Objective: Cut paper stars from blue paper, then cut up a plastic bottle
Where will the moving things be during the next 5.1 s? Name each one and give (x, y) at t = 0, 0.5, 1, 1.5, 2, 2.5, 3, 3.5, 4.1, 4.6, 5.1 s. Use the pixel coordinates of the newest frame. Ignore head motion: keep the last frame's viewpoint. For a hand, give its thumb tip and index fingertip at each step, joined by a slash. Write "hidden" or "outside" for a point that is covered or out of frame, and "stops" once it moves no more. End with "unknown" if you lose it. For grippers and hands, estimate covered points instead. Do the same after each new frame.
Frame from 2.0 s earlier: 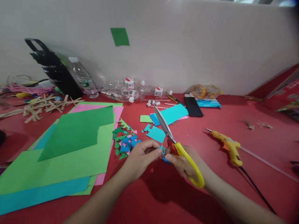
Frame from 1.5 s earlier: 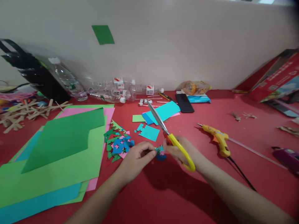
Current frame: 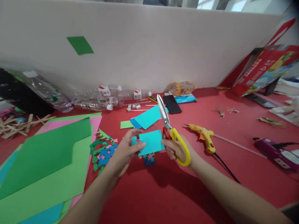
yellow-handled scissors: (172, 132) (169, 138) (162, 156) (159, 164) (159, 164) (159, 165) (159, 166) (158, 166) (157, 166) (159, 163) (155, 166)
turquoise paper piece with star cutouts: (149, 142) (143, 148) (104, 134) (113, 139) (112, 140) (112, 140) (112, 141) (111, 140) (112, 140) (113, 140) (111, 146)
left hand: (147, 142)/(145, 136) (150, 153)/(150, 164) (116, 137)/(116, 144) (123, 142)/(125, 153) (123, 142)/(126, 152) (122, 143)/(124, 153) (122, 144)/(122, 154) (122, 144)/(121, 154) (121, 143)/(122, 156) (123, 144)/(127, 153) (125, 143)/(129, 159)
right hand: (161, 140)/(168, 147) (156, 147)/(161, 151) (153, 170)/(160, 167) (149, 177)/(160, 175) (148, 173)/(162, 176) (150, 173)/(164, 177) (149, 173)/(163, 178) (149, 173)/(163, 178) (147, 172)/(162, 177) (151, 170)/(160, 178) (147, 171)/(154, 183)

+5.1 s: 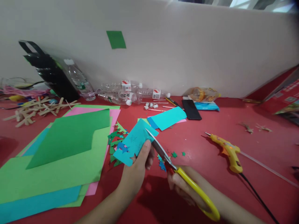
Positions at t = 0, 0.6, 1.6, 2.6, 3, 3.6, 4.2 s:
turquoise paper piece with star cutouts: (136, 140) (135, 141) (139, 125) (140, 124) (142, 125) stops
left hand: (150, 139)/(152, 157) (149, 140)/(151, 158) (140, 131)/(144, 143) (140, 137)/(141, 147) (140, 136)/(141, 146) (139, 135)/(140, 144) (140, 135)/(140, 144)
right hand: (173, 174)/(173, 189) (167, 175)/(172, 190) (173, 169)/(175, 184) (173, 180)/(181, 190) (173, 177)/(179, 189) (174, 178)/(185, 190) (175, 178)/(185, 190)

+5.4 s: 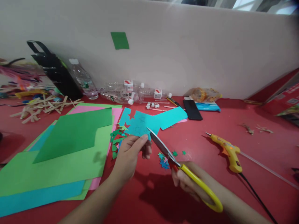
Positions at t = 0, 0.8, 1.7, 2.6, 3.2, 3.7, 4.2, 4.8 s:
turquoise paper piece with star cutouts: (141, 124) (140, 127) (141, 127) (148, 120) (152, 124) (154, 126) (156, 126) (157, 130)
left hand: (147, 136)/(149, 148) (151, 138)/(150, 151) (150, 137)/(148, 152) (144, 130)/(144, 136) (140, 132)/(140, 138) stops
right hand: (177, 170)/(177, 185) (173, 170)/(175, 187) (170, 171)/(182, 187) (169, 168)/(176, 183) (172, 177)/(180, 187) (176, 176)/(182, 186) (177, 175)/(185, 186) (175, 174)/(185, 186)

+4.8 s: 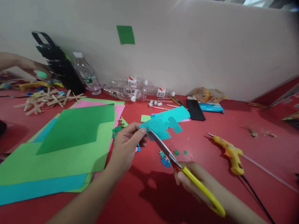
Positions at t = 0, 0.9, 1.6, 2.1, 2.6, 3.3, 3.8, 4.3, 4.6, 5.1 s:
turquoise paper piece with star cutouts: (160, 128) (161, 129) (161, 129) (160, 122) (156, 120) (157, 121) (157, 121) (157, 121) (159, 121) (161, 126)
left hand: (145, 130)/(145, 136) (147, 131)/(146, 137) (147, 131)/(146, 137) (146, 130)/(144, 136) (149, 132)/(147, 141) (151, 133)/(149, 141) (151, 133)/(150, 140) (150, 133)/(149, 140) (146, 130)/(146, 134) (147, 128)/(148, 129)
right hand: (178, 173)/(187, 185) (177, 173)/(188, 186) (177, 172)/(186, 185) (180, 169)/(182, 184) (176, 170)/(177, 185) (177, 171)/(176, 185) (175, 171)/(178, 187) (176, 171)/(182, 186) (177, 169)/(179, 184) (173, 169)/(176, 185)

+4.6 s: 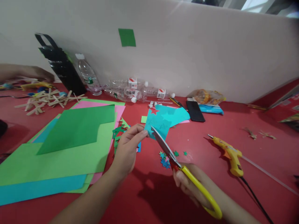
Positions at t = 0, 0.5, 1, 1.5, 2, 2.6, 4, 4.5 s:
turquoise paper piece with star cutouts: (159, 122) (161, 127) (157, 133) (158, 135) stops
left hand: (147, 131)/(147, 135) (148, 128)/(149, 129) (147, 128)/(150, 127) (148, 130)/(150, 131) (147, 129)/(148, 132) (146, 130)/(148, 133) (145, 129)/(146, 134) (145, 130)/(145, 133)
right hand: (177, 170)/(179, 185) (173, 170)/(176, 186) (175, 174)/(181, 187) (177, 169)/(180, 185) (175, 173)/(183, 186) (177, 173)/(187, 187) (176, 172)/(187, 185) (178, 172)/(181, 187)

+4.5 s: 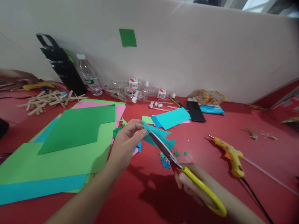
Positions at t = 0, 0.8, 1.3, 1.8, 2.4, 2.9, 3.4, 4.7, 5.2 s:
yellow-handled scissors: (184, 169) (184, 169) (184, 169) (183, 170) (181, 170) (180, 169) (188, 157) (192, 153) (187, 157)
turquoise paper piece with star cutouts: (158, 137) (161, 137) (160, 138) (161, 137) (163, 135) stops
small turquoise paper star: hidden hidden hidden hidden hidden (149, 130) (146, 129) (176, 157) (158, 137)
left hand: (146, 130)/(146, 133) (149, 132)/(149, 136) (148, 133)/(147, 137) (148, 132)/(148, 137) (150, 132)/(150, 135) (151, 133)/(151, 136) (150, 130)/(146, 134) (175, 156)/(174, 161) (160, 140)/(157, 144)
right hand: (179, 173)/(181, 187) (180, 174)/(182, 186) (179, 174)/(182, 188) (177, 174)/(181, 188) (174, 171)/(177, 188) (171, 170)/(176, 188) (179, 155)/(179, 171) (176, 156)/(179, 161) (178, 169)/(180, 171)

